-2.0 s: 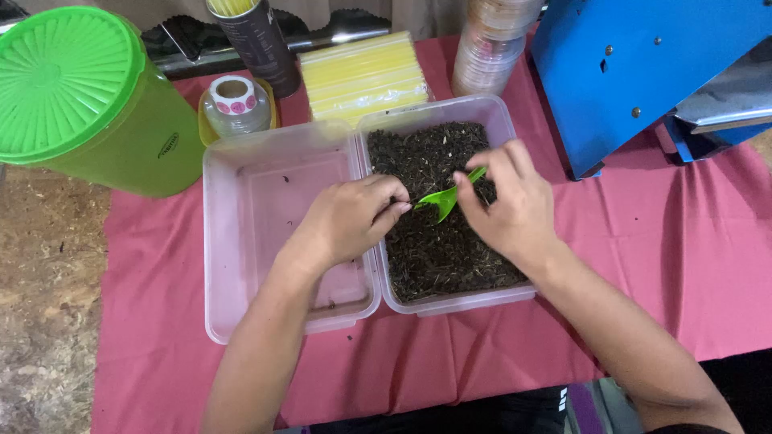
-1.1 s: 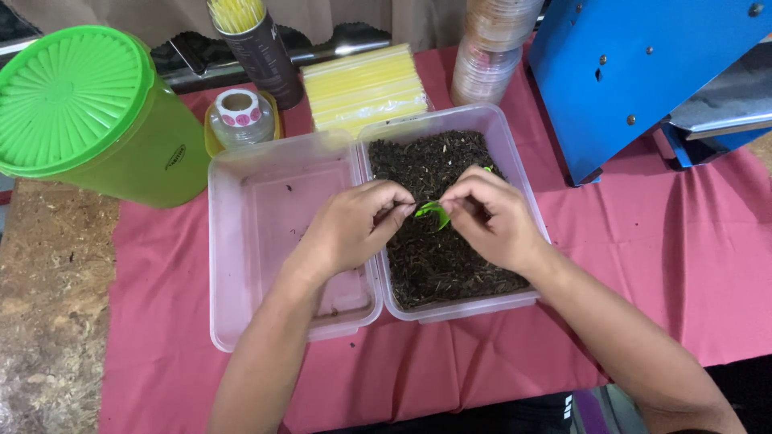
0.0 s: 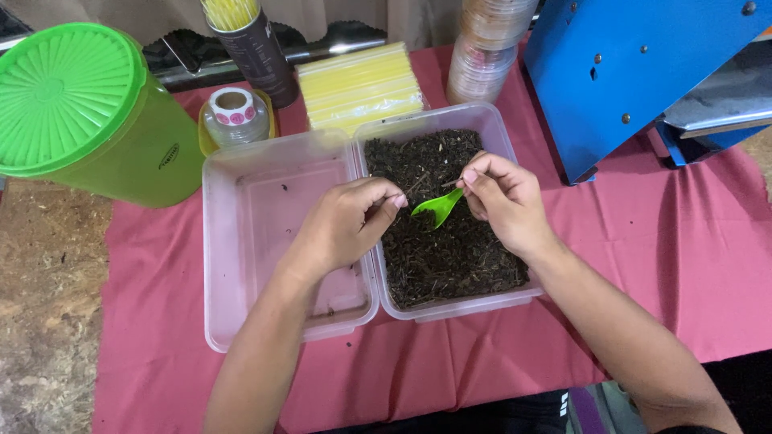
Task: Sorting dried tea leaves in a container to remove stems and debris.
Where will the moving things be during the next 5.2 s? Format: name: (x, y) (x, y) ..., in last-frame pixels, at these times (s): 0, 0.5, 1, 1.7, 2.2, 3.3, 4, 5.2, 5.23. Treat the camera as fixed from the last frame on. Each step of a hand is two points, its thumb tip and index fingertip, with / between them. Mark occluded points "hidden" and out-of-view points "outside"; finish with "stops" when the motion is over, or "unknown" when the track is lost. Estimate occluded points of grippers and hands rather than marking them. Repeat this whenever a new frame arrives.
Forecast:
thin pale tea stem: (452, 183) (445, 188) (454, 192) (460, 189) (454, 188) (308, 230) (308, 231) hidden hidden
thin brown tea stem: (416, 184) (409, 211) (413, 213) (412, 184) (404, 191) (296, 236) (292, 238) hidden hidden
left hand: (399, 199)/(400, 207) (400, 206)/(398, 226) (402, 200)/(403, 215) (396, 197)/(393, 204) (395, 196)/(390, 196) (285, 242)/(278, 239) (277, 237)/(274, 236) (376, 205)/(368, 206) (375, 206)/(368, 206)
right hand: (469, 171)/(466, 189) (459, 182)/(458, 195) (465, 188)/(461, 189) (471, 188)/(469, 184) (465, 187)/(464, 182) (329, 223)/(329, 228) (321, 224)/(320, 226) (458, 209)/(446, 204) (458, 208)/(447, 205)

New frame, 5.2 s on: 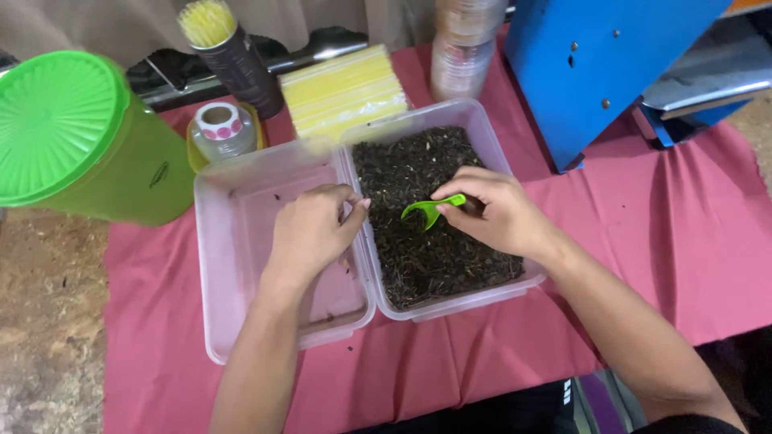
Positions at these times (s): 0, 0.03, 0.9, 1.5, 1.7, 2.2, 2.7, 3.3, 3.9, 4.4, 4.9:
green plastic spoon: (435, 207) (435, 207) (450, 186) (439, 185) (438, 197) (441, 180) (438, 190) (446, 212) stops
right hand: (444, 206)/(432, 202) (444, 206)/(433, 203) (460, 178)/(452, 181) (452, 187)/(438, 184) (447, 194)/(437, 195) (452, 183)/(437, 177) (448, 197)/(434, 197) (454, 208)/(443, 212) (458, 195)/(449, 195) stops

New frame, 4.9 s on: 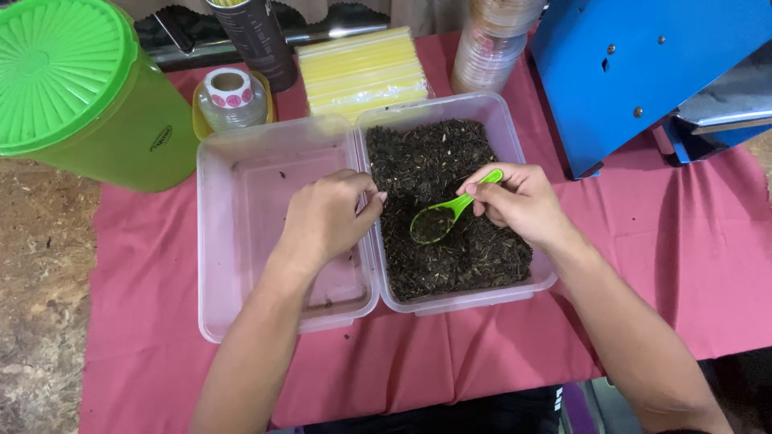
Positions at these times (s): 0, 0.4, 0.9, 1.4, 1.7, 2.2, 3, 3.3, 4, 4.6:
green plastic spoon: (458, 204) (458, 202) (452, 191) (452, 182) (460, 174) (471, 185) (453, 219) (460, 225) (432, 260) (453, 223)
right hand: (470, 188)/(462, 188) (470, 185)/(462, 185) (469, 182)/(458, 175) (472, 181)/(462, 172) (484, 177)/(474, 164) (486, 181)/(476, 182) (466, 216)/(453, 211) (474, 225)/(465, 216) (440, 259)/(433, 261) (464, 226)/(455, 217)

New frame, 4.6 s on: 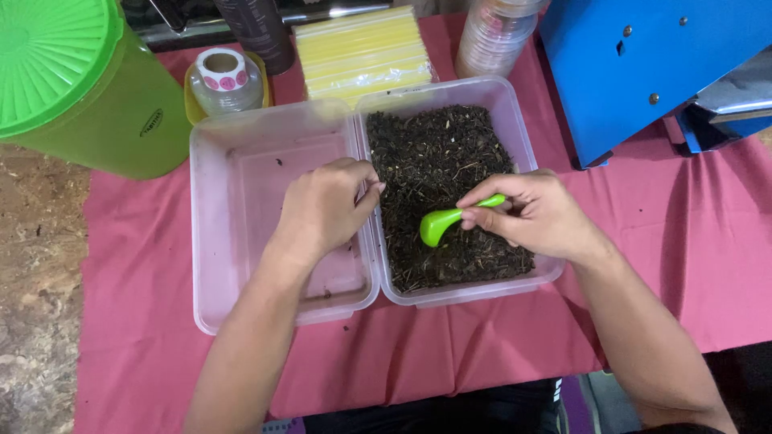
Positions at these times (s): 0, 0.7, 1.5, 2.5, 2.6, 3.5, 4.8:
green plastic spoon: (458, 215) (423, 225) (434, 239) (436, 248) (434, 250) (440, 233) (437, 245)
right hand: (469, 217)/(460, 209) (443, 242)/(419, 235) (453, 256)/(433, 249) (443, 230)/(439, 249) (440, 232)/(438, 251) (449, 212)/(443, 230) (443, 225)/(439, 244)

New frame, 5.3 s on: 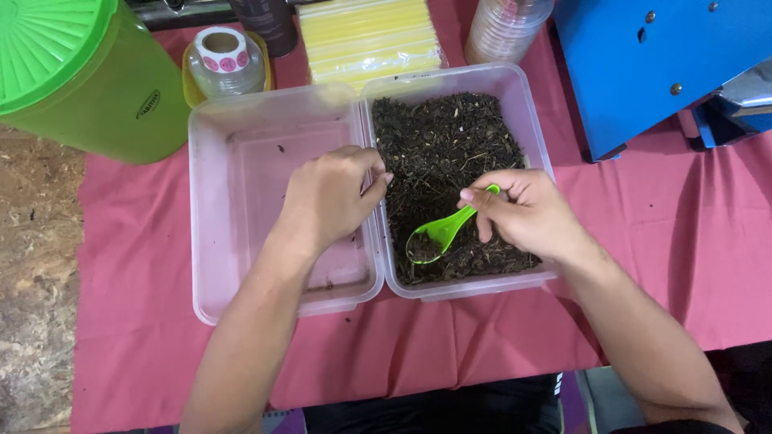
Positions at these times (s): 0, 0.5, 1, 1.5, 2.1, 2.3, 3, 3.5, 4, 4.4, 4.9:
green plastic spoon: (454, 222) (466, 205) (466, 198) (462, 204) (456, 204) (456, 208) (456, 194) (461, 182) (462, 180) (464, 178) (449, 213)
small tan tea stem: hidden hidden hidden hidden hidden hidden hidden hidden (414, 206) (412, 193) (417, 184)
left hand: (381, 182)/(377, 177) (380, 182)/(378, 177) (381, 180)/(378, 177) (380, 179)/(378, 175) (380, 180)/(378, 177) (381, 180)/(378, 177) (380, 178)/(380, 175) (406, 204)/(395, 197) (401, 198)/(393, 204) (401, 195)/(394, 197) (402, 186)/(405, 188)
right hand: (468, 193)/(464, 209) (483, 169)/(478, 185) (486, 165)/(481, 180) (479, 171)/(476, 187) (475, 175)/(471, 190) (473, 179)/(469, 191) (479, 166)/(473, 180) (492, 153)/(481, 162) (494, 152)/(481, 161) (496, 148)/(482, 159) (471, 182)/(458, 198)

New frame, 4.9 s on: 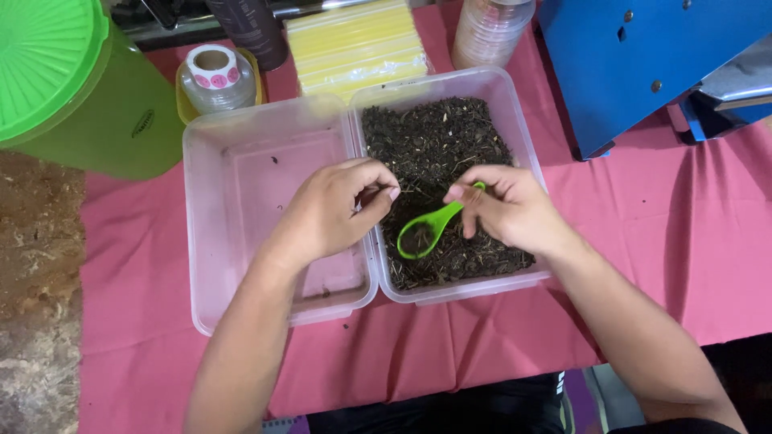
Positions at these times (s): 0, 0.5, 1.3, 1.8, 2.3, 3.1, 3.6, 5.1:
green plastic spoon: (442, 217) (439, 219) (434, 234) (434, 234) (434, 234) (434, 234) (434, 234) (440, 192)
small tan tea stem: (405, 190) (371, 189) (366, 186) (327, 183) (278, 189) (266, 177) (293, 212) hidden
left hand: (390, 193)/(394, 195) (358, 200)/(363, 197) (348, 197)/(351, 192) (307, 188)/(307, 191) (271, 186)/(262, 195) (260, 184)/(252, 192) (255, 190)/(249, 192) (390, 181)/(403, 168)
right hand: (459, 186)/(447, 202) (452, 193)/(447, 207) (459, 181)/(461, 160) (347, 180)/(337, 181) (292, 199)/(288, 201) (280, 182)/(281, 191) (300, 204)/(305, 205) (459, 168)/(454, 177)

